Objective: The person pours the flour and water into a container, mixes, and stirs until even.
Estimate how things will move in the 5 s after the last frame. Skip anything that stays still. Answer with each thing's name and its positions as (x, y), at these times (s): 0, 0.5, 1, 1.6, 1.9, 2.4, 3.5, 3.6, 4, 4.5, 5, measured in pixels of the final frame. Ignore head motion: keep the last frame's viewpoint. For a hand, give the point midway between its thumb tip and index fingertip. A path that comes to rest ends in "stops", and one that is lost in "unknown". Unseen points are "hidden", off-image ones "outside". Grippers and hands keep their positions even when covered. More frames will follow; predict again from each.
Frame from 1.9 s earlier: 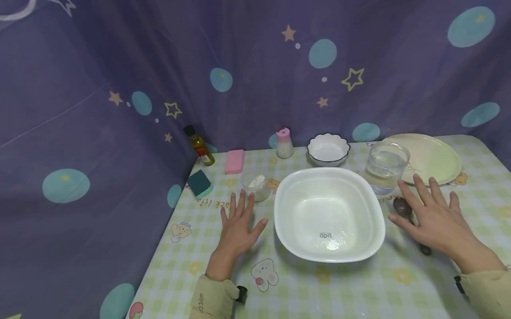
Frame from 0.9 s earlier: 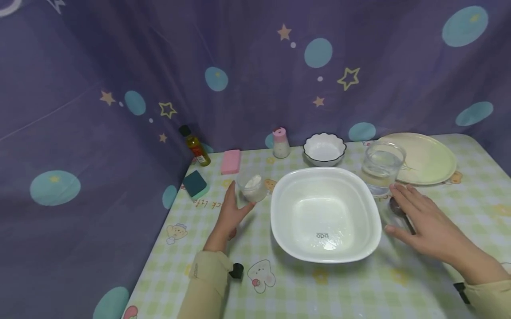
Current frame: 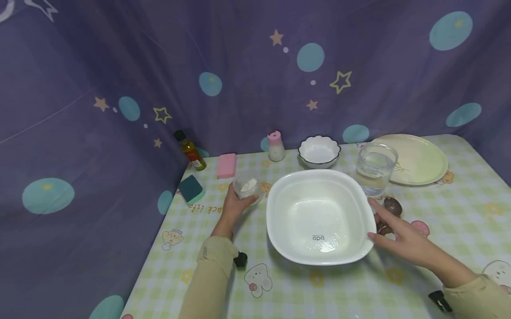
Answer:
small clear cup of flour: (248, 188) (247, 187) (246, 186) (242, 176) (247, 173) (266, 175) (292, 186) (293, 186) (295, 186) (298, 188) (297, 183)
left hand: (241, 187) (242, 187) (240, 186) (238, 176) (243, 174) (260, 174) (279, 185) (280, 186) (281, 185) stops

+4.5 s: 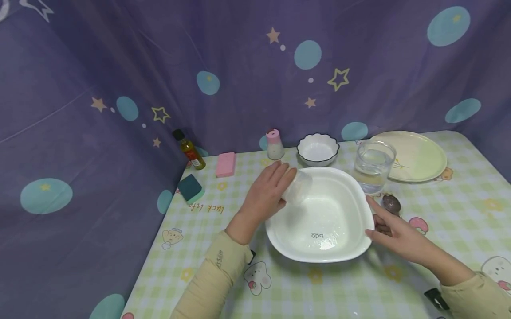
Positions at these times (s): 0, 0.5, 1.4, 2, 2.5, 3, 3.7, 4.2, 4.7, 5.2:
left hand: (283, 184) (282, 181) (286, 186) (287, 180) (287, 176) (292, 183) stops

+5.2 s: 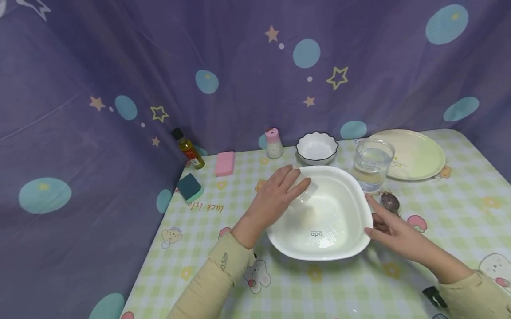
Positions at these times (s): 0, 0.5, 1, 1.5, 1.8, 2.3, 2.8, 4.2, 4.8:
small clear cup of flour: (303, 190) (299, 187) (290, 179) (263, 166) (245, 162) (239, 174) (241, 182) stops
left hand: (292, 182) (287, 185) (282, 180) (257, 165) (240, 161) (234, 172) (235, 180) (228, 188) (240, 198)

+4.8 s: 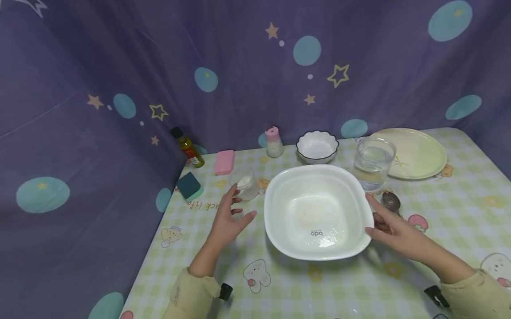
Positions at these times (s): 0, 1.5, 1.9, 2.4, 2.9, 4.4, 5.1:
left hand: (240, 197) (266, 219) stops
right hand: (359, 211) (364, 200) (381, 180) (386, 165) (374, 166) (366, 164) (368, 163)

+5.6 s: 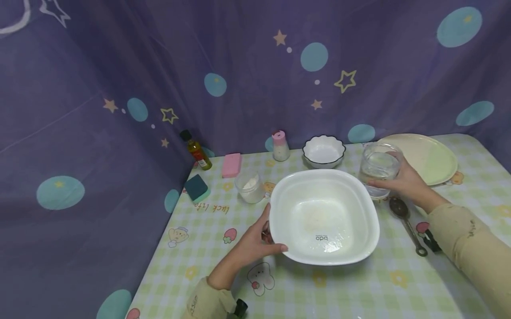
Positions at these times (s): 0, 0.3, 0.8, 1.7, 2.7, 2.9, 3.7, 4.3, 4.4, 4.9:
large clear measuring cup of water: (380, 169) (380, 169) (385, 165) (381, 158) (357, 161) (354, 162) (347, 167) stops
right hand: (373, 165) (373, 166) (379, 160) (374, 158) (354, 164) (352, 165) (347, 169) stops

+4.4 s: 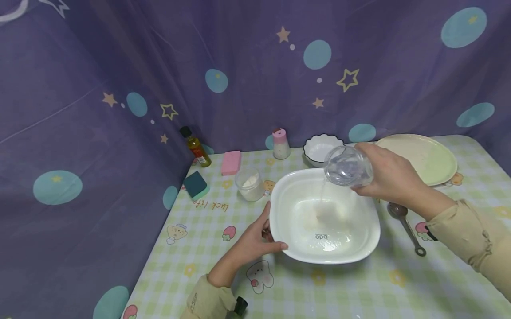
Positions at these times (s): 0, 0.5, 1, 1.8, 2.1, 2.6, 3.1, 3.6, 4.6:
large clear measuring cup of water: (348, 167) (348, 166) (347, 167) (347, 168) (347, 168) (347, 169) (349, 166) (357, 157) (383, 154)
right hand: (349, 168) (349, 168) (348, 169) (348, 169) (348, 169) (348, 169) (349, 167) (355, 159) (373, 151)

